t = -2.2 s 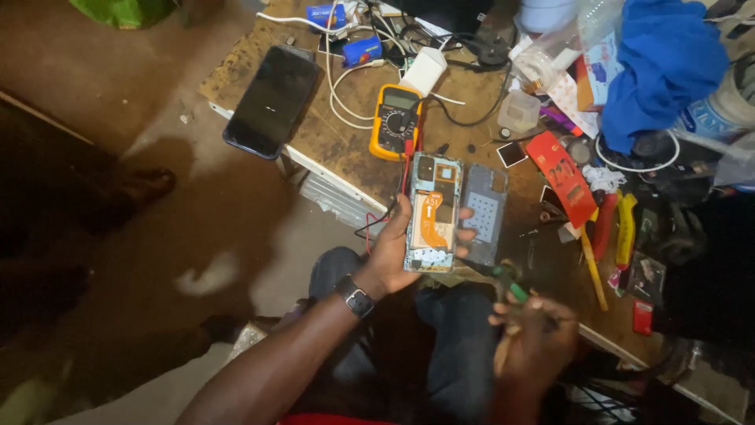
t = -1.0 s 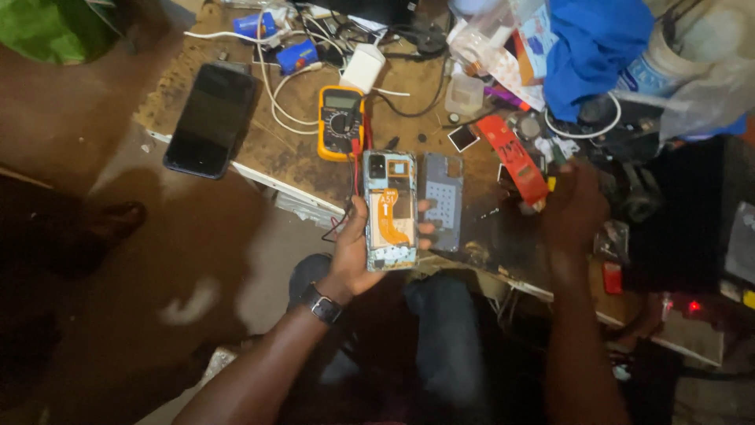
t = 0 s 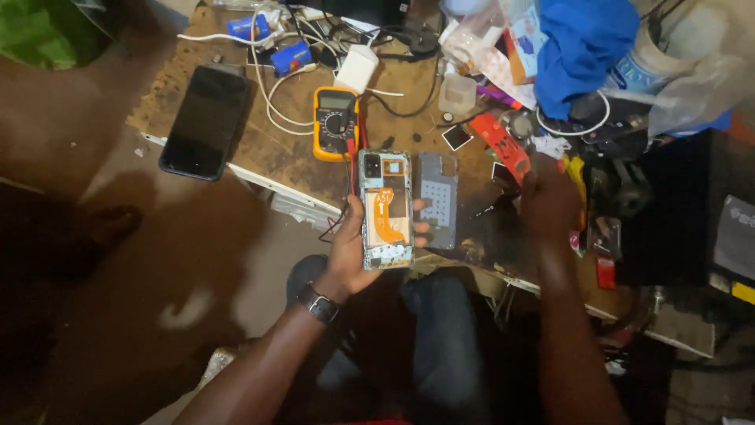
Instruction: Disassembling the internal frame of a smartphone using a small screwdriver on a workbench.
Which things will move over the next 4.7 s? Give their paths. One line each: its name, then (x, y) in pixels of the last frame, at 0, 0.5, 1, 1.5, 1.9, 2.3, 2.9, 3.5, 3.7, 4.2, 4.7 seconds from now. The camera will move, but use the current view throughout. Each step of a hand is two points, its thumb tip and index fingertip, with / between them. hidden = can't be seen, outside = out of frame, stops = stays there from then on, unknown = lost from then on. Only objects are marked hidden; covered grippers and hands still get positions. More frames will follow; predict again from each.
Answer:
small green-handled screwdriver: (533, 166) (540, 158) (526, 204) (416, 284) (419, 283) (407, 285) (397, 283) (398, 284) (405, 282) (412, 278) (434, 288)
right hand: (529, 168)/(533, 165) (549, 163)/(549, 163) (536, 211)/(549, 205) (424, 290)/(437, 279) (423, 288)/(442, 274) (414, 295)/(420, 275) (407, 294)/(402, 282) (404, 294)/(406, 288) (412, 293)/(414, 283) (414, 284)/(422, 279) (439, 293)/(449, 285)

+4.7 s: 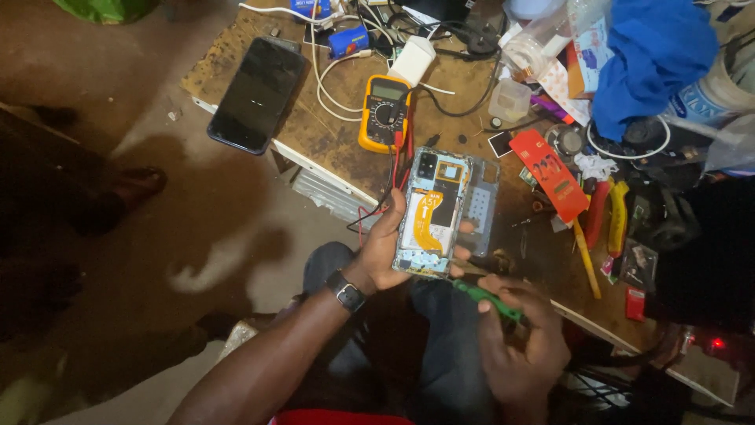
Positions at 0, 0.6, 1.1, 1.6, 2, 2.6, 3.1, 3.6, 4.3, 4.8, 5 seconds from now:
small green-handled screwdriver: (481, 295) (458, 290) (469, 278) (452, 275) (468, 272) (469, 275) (468, 277) (466, 283) stops
left hand: (394, 191)/(460, 199) (399, 192)/(455, 204) (390, 188)/(444, 198) stops
right hand: (485, 301)/(498, 294) (470, 293)/(469, 288) (472, 274)/(480, 275) (457, 289)/(462, 290) (464, 273)/(477, 268) (466, 275)/(475, 269) (459, 285)/(469, 261) (462, 291)/(468, 271) (467, 302)/(467, 294) (469, 295)/(475, 290) (468, 297)/(474, 291)

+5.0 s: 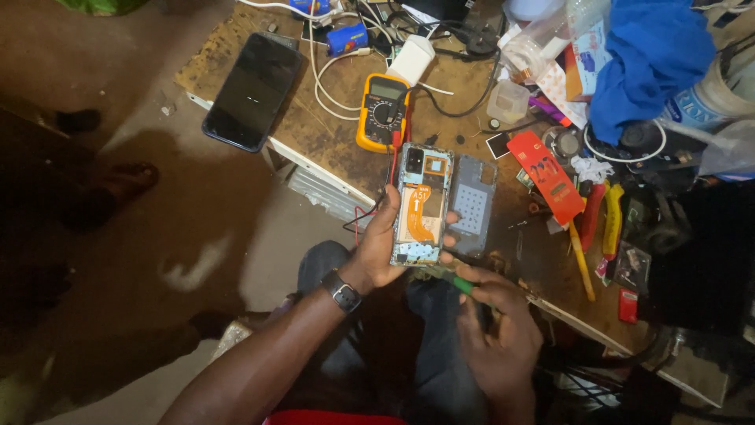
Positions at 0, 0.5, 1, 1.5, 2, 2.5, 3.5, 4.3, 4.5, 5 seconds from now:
opened smartphone with orange flex cable: (421, 204) (423, 205) (421, 205) (422, 205) (423, 206) (423, 206) (425, 207) (418, 204) (416, 201) (431, 188)
small green-handled screwdriver: (462, 284) (465, 285) (461, 284) (451, 279) (463, 283) (463, 283) (435, 284) hidden hidden hidden
left hand: (388, 187)/(444, 194) (387, 188)/(445, 195) (387, 188)/(441, 195) (387, 189)/(443, 200) (389, 189)/(443, 199) (388, 188)/(443, 197) (391, 194)/(446, 203) (387, 188)/(440, 197) (386, 187)/(436, 192) (407, 184)/(455, 188)
right hand: (465, 299)/(472, 293) (467, 299)/(478, 290) (464, 297)/(471, 289) (456, 293)/(458, 282) (470, 298)/(473, 285) (460, 291)/(470, 284) (428, 280)/(431, 266) (415, 258)/(418, 253) (416, 260)/(421, 253) (446, 249)/(449, 238)

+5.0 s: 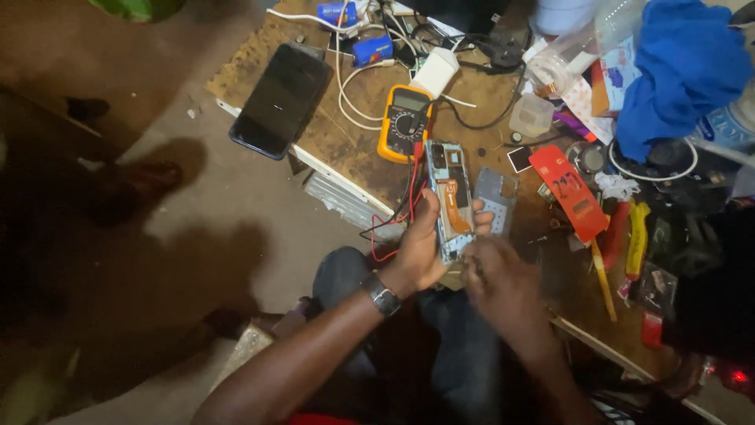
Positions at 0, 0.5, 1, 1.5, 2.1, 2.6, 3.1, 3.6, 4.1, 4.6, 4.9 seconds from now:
small green-handled screwdriver: hidden (511, 249) (520, 235) (556, 277) (503, 277) (497, 274) (507, 275) (502, 271) (499, 273) (504, 276) (529, 294)
left hand: (427, 195)/(475, 201) (435, 188)/(483, 192) (426, 185)/(471, 192) (418, 183)/(475, 195) stops
right hand: (464, 262)/(468, 251) (494, 246)/(502, 235) (509, 230)/(508, 230) (607, 273)/(587, 269) (525, 285)/(543, 288) (515, 281)/(529, 278) (500, 271)/(522, 283) (495, 277)/(512, 256) (497, 283)/(508, 261) (495, 285)/(517, 275) (512, 289)/(534, 279)

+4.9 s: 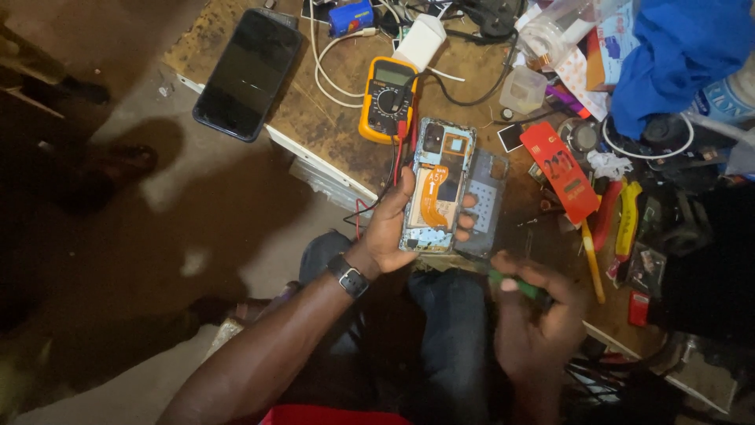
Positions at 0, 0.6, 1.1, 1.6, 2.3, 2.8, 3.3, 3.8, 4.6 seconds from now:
small green-handled screwdriver: (519, 286) (458, 254) hidden hidden (464, 252) (465, 252) (474, 258) hidden hidden
left hand: (404, 170)/(462, 181) (411, 178)/(466, 186) (416, 177)/(470, 191) (407, 176)/(462, 190) (401, 168)/(459, 178) (404, 175)/(456, 179) (399, 174)/(451, 172) (406, 181)/(459, 183) (395, 166)/(449, 166)
right hand: (501, 281)/(525, 270) (448, 243)/(455, 237) (444, 242)/(450, 226) (441, 237)/(449, 227) (440, 239)/(456, 227) (446, 237)/(459, 229) (448, 245)/(465, 236) (436, 241)/(449, 225) (478, 227)/(482, 224)

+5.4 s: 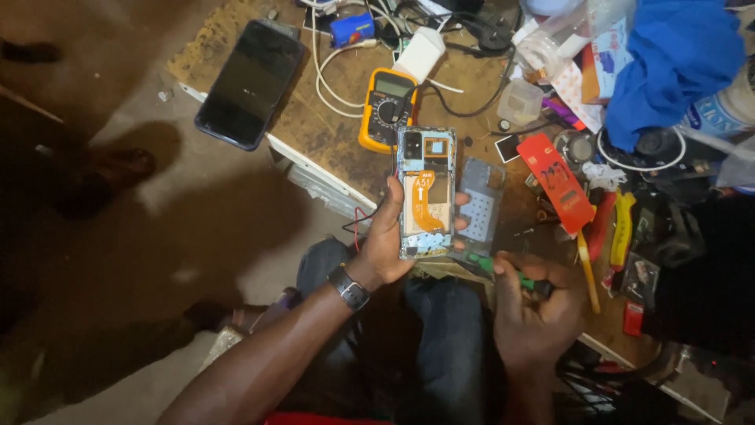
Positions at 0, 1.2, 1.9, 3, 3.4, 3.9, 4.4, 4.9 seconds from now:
right hand: (502, 264)/(529, 269) (489, 273)/(493, 266) (492, 281)/(504, 277) (493, 268)/(512, 257) (485, 278)/(509, 260) (490, 276)/(504, 263) (491, 276)/(513, 268) (498, 276)/(516, 271)

